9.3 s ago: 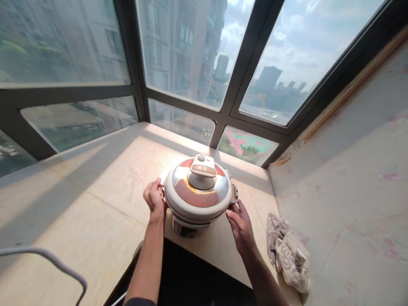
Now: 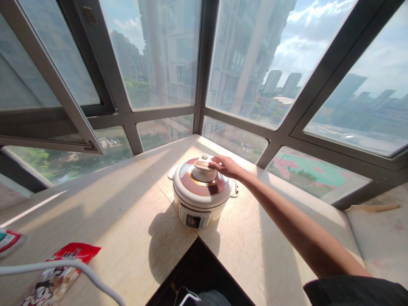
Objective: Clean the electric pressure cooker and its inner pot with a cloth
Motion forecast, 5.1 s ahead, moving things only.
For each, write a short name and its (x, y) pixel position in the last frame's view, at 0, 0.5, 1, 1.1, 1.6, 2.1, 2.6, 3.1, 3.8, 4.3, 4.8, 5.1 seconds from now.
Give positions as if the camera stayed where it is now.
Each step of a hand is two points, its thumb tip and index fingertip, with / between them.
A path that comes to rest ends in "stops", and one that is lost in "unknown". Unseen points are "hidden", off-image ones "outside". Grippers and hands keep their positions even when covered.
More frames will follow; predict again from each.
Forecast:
cream and gold pressure cooker body: (201, 211) (201, 211) (201, 211) (201, 211) (200, 212) (200, 214) (216, 226) (268, 259) (282, 268) (284, 270) stops
round cooker lid with handle: (202, 179) (203, 180) (202, 181) (202, 180) (202, 179) (201, 180) (222, 190) (281, 218) (298, 227) (299, 227) (298, 229) (324, 233)
right hand: (210, 164)/(213, 168) (201, 166)/(204, 165) (196, 167)/(198, 164) (197, 168)/(197, 164) (203, 168)/(201, 159) unknown

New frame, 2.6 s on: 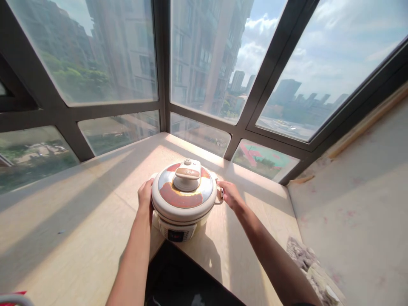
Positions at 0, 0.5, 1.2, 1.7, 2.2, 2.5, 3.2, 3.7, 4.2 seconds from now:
cream and gold pressure cooker body: (182, 224) (229, 241) (240, 246) (241, 247) (241, 248) (241, 249) (238, 246) stops
round cooker lid with handle: (185, 187) (237, 203) (250, 208) (250, 208) (250, 210) (263, 209) (255, 210) stops
left hand: (155, 178)/(154, 183) (205, 187)/(203, 193) (223, 188)/(220, 192) stops
right hand: (217, 184)/(217, 185) (270, 205)/(269, 204) (293, 217)/(285, 213) (292, 217)/(283, 212) (302, 200)/(294, 191) (260, 197)/(257, 182) (250, 197)/(249, 184) stops

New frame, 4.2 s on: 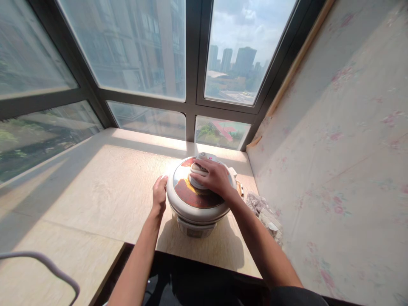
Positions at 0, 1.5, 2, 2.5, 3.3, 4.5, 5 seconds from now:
cream and gold pressure cooker body: (198, 224) (196, 224) (196, 215) (200, 214) (201, 208) stops
round cooker lid with handle: (200, 185) (196, 185) (209, 166) (230, 138) (226, 157) (225, 161) (225, 162)
right hand: (192, 174)/(192, 161) (194, 167)/(196, 160) (216, 141)/(219, 136) (234, 124)/(235, 126) (228, 147)/(229, 147) (221, 157)/(222, 156) (224, 161)/(222, 157)

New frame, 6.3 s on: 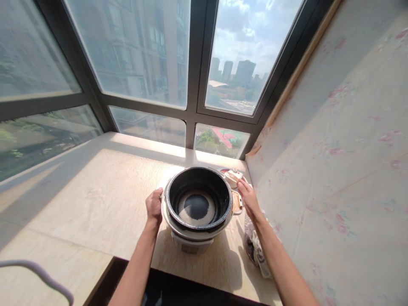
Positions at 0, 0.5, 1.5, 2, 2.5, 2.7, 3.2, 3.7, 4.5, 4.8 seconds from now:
cream and gold pressure cooker body: (196, 224) (188, 228) (165, 214) (167, 208) stops
black inner pot: (198, 198) (190, 202) (168, 187) (169, 187) (167, 187) (165, 186) (174, 172) (272, 226) (236, 251) (229, 245)
left hand: (161, 189)/(159, 198) (149, 195)/(148, 204) (133, 180)/(132, 186) (131, 185)/(136, 181) (131, 185)/(135, 185) (129, 183)/(132, 182) (157, 188)/(142, 164) (246, 252)/(215, 193) (218, 272)/(198, 234) (214, 264)/(194, 231)

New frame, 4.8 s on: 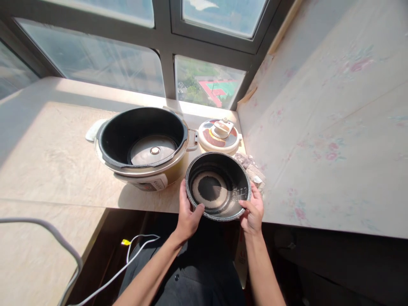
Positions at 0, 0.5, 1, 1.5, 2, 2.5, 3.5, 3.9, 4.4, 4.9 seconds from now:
gray and cream patterned cloth: (253, 174) (253, 174) (252, 176) (247, 178) (259, 192) (291, 228) (213, 195) (224, 186) (222, 173) (221, 181)
left hand: (203, 202)/(183, 179) (202, 197)/(184, 177) (199, 199)/(182, 180) (197, 198)/(182, 179) (197, 196)/(183, 178) (196, 197)/(184, 177) (191, 190)/(184, 175) stops
right hand: (240, 199)/(249, 182) (237, 193)/(247, 179) (255, 178)/(257, 167) (241, 172)/(245, 161) unknown

